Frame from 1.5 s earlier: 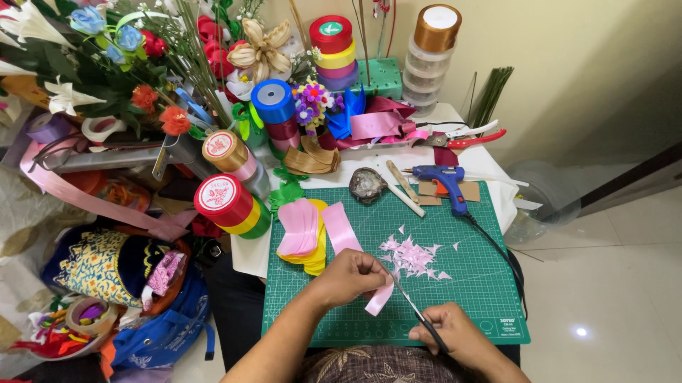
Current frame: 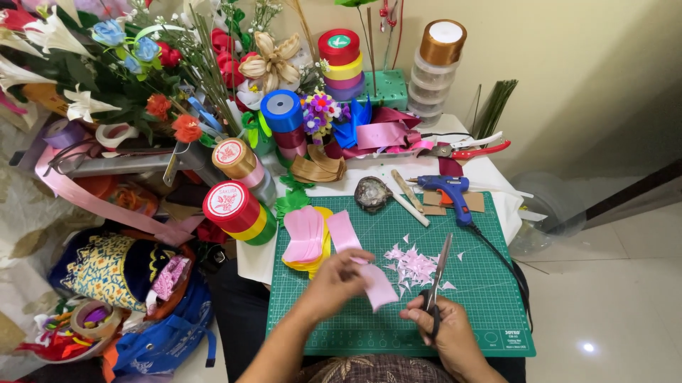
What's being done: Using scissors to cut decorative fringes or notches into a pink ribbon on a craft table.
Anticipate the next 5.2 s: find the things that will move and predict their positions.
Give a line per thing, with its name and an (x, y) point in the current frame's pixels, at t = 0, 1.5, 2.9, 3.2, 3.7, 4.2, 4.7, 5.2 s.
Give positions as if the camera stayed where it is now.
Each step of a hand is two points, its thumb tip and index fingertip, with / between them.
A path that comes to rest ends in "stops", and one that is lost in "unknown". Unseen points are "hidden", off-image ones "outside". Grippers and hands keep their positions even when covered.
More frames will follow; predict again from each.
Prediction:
black-handled scissors: (434, 289) (435, 291) (439, 272) (440, 274) (429, 277) (429, 276) (432, 275) (419, 283)
pink ribbon piece: (375, 284) (303, 233) stops
pink ribbon piece: (344, 233) (347, 238) (398, 300) (397, 302) (397, 307) (401, 303) (402, 303) (401, 317)
left hand: (367, 283)/(374, 261) (353, 269)/(354, 240) (391, 295)/(384, 294) (388, 295)/(384, 292) (390, 295)/(391, 271) (404, 302)/(388, 269) (399, 296)/(392, 278) (398, 301)/(395, 305)
right hand: (408, 309)/(408, 310) (414, 309)/(413, 308) (409, 292)/(413, 290) (410, 296)/(414, 292) (403, 303)/(405, 289) (400, 298)/(405, 289) (401, 295)/(406, 289) (394, 307)/(400, 305)

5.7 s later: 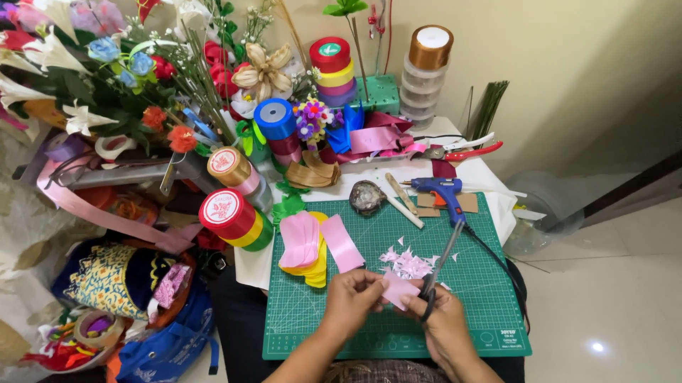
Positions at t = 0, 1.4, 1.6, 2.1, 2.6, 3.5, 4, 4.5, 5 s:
black-handled scissors: (436, 274) (451, 283) (452, 283) (449, 279) (450, 282) (422, 295) (438, 276) (402, 312) (401, 315)
pink ribbon piece: (400, 290) (396, 304) (393, 302) (392, 301) (393, 296) (389, 301) (400, 299) (377, 288) (383, 294)
left hand: (386, 282)/(386, 283) (379, 294)/(386, 292) (377, 294)/(384, 293) (376, 296)/(383, 296) (377, 305)/(381, 292) (388, 301)/(388, 302) (397, 293)/(398, 292) (377, 276)/(373, 287) (384, 281)/(384, 288)
right hand: (404, 298)/(409, 286) (413, 306)/(416, 295) (412, 308)/(414, 296) (411, 303)/(416, 292) (407, 306)/(414, 291) (396, 305)/(402, 300) (401, 292)/(410, 290) (393, 335)/(394, 338) (392, 336)/(398, 345)

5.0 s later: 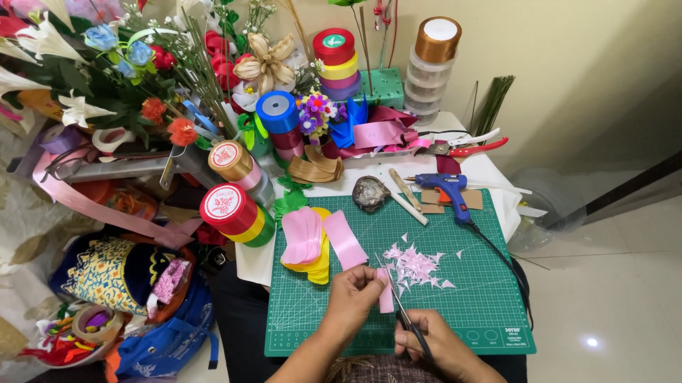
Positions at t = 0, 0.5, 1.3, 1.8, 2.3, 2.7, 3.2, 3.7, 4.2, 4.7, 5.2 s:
black-handled scissors: (403, 312) (403, 312) (404, 312) (403, 312) (404, 313) (408, 310) (416, 311) (420, 312) (428, 289) (432, 280) (434, 283)
pink ribbon piece: (385, 290) (384, 291) (381, 291) (381, 295) (377, 294) (380, 298) (384, 296) (383, 296) (400, 292) (401, 287) (312, 242)
left hand: (386, 277)/(386, 284) (386, 278)/(386, 284) (382, 273)/(382, 281) (386, 279)/(386, 283) (382, 274)/(383, 281) (390, 279)/(389, 285) (396, 280)/(398, 285) (397, 283)/(395, 288) (400, 277)/(400, 279) (395, 281)/(398, 276) (298, 236)/(295, 215)
right hand: (394, 332)/(400, 341) (392, 331)/(405, 347) (392, 330)/(405, 345) (394, 332)/(405, 342) (393, 329)/(408, 345) (397, 331)/(413, 341) (405, 329)/(428, 343) (410, 332)/(434, 344) (410, 318)/(406, 306) (403, 301)/(412, 299) (408, 301)/(407, 296)

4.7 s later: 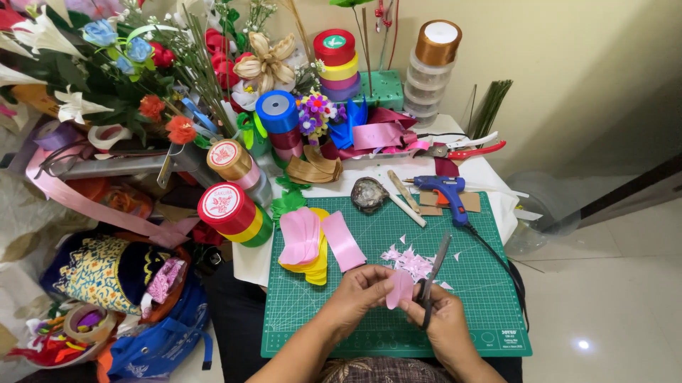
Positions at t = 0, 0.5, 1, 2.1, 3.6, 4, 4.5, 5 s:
pink ribbon piece: (400, 288) (311, 243) (302, 233) stops
pink ribbon piece: (342, 240) (342, 240) (342, 240) (343, 238) (397, 311) (396, 310) (399, 315) (401, 319)
left hand: (394, 283)/(397, 277) (297, 237)/(295, 215) (288, 232)/(284, 204) (348, 256)/(346, 238) (390, 300)/(389, 298) (395, 300)/(391, 286) (397, 304)/(394, 285) (397, 307)/(394, 290)

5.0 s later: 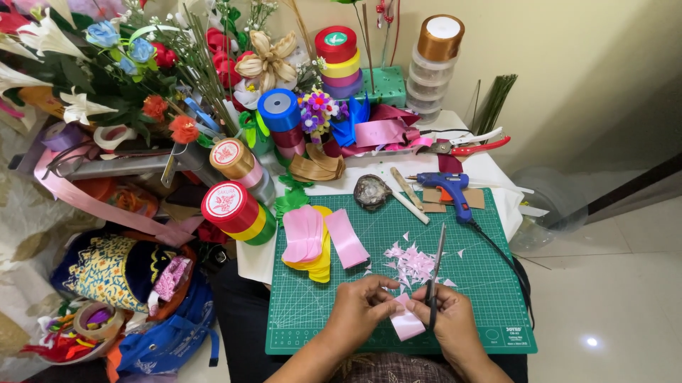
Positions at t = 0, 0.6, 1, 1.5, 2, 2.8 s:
black-handled scissors: (434, 278) (440, 276) (450, 277) (445, 282) (448, 277) (462, 282)
pink ribbon piece: (406, 317) (401, 296) (401, 295) (401, 291) (399, 292) (403, 298)
left hand: (403, 306)/(399, 289) (391, 285)/(392, 284) (389, 285)/(390, 283) (388, 282)/(388, 282) (389, 282)/(387, 282) (385, 290)/(392, 289)
right hand: (408, 301)/(413, 300) (405, 301)/(410, 289) (415, 293)/(419, 290) (410, 298)/(418, 292) (413, 292)/(418, 287) (422, 294)/(427, 287)

